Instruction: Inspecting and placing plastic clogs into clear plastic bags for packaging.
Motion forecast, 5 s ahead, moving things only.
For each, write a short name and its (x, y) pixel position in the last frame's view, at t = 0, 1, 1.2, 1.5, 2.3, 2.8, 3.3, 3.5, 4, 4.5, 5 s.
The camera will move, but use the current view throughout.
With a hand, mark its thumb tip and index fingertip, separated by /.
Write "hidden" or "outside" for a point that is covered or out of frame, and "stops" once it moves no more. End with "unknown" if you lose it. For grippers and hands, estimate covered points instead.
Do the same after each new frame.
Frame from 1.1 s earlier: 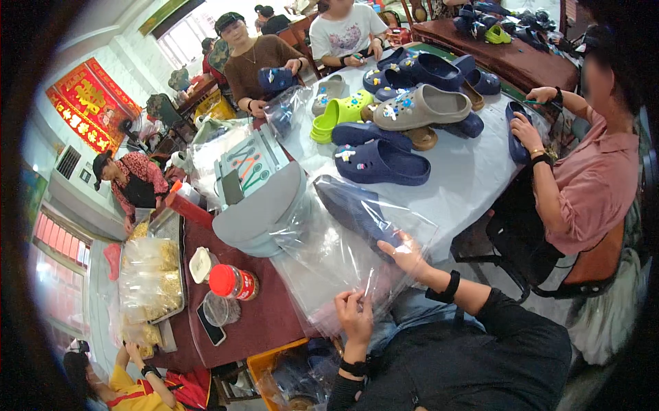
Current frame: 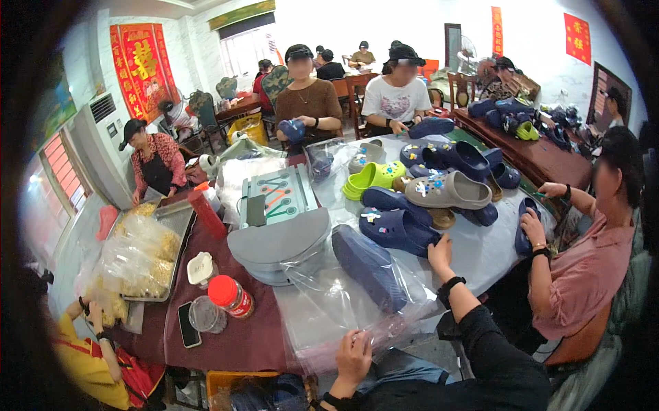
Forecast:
navy blue clog: (368, 267) (368, 267) (368, 267) (368, 267) (368, 267) (368, 267) (344, 280) (334, 285) (334, 283) (337, 275) (340, 275)
navy clog with charms: (398, 231) (464, 317) (447, 350) (435, 332) (403, 317) (382, 311) (376, 309) (365, 304) (352, 300) (353, 294) (354, 293)
left hand: (371, 340)/(368, 333) (384, 340)/(383, 323) (383, 340)/(381, 321) (373, 337)/(369, 318) (376, 334)/(375, 313) (356, 333)/(351, 314) (375, 336)/(377, 317) (375, 336)/(374, 316) (367, 335)/(355, 319) (356, 336)/(342, 323) (366, 340)/(354, 320)
right hand: (431, 244)/(445, 235) (493, 315)/(487, 300) (490, 324)/(481, 312) (478, 322)/(475, 306) (442, 333)/(450, 318) (404, 374)/(409, 336) (401, 362)/(409, 326) (394, 354)/(401, 314) (386, 339)/(383, 308) (376, 344)/(364, 313) (382, 336)/(375, 305)

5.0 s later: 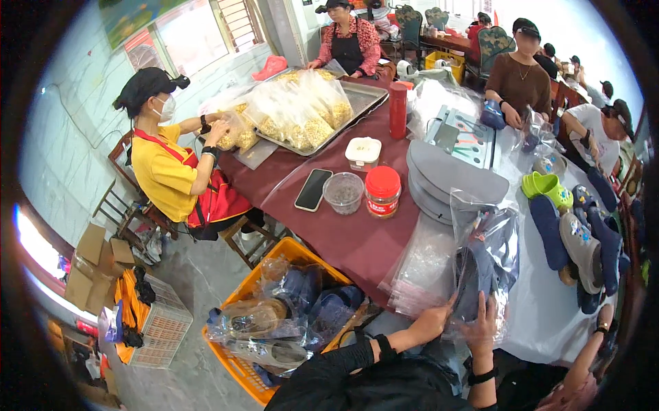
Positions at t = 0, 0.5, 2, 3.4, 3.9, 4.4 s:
navy blue clog: (502, 247) (513, 250) (427, 286) (315, 287) hidden hidden
navy clog with charms: (478, 269) (478, 267) (414, 307) (298, 295) hidden hidden
clear plastic bag: (484, 262) (486, 265) (420, 298) (299, 290) hidden hidden
left hand: (446, 315)/(455, 291) (435, 317)/(443, 307) (374, 292)/(382, 276) (308, 324)/(300, 288) (294, 300)/(293, 289) (406, 295)/(416, 287)
right hand: (461, 322)/(482, 293) (452, 316)/(474, 291) (459, 325)/(474, 306) (458, 326)/(476, 306) (457, 331)/(477, 312) (439, 312)/(451, 304)

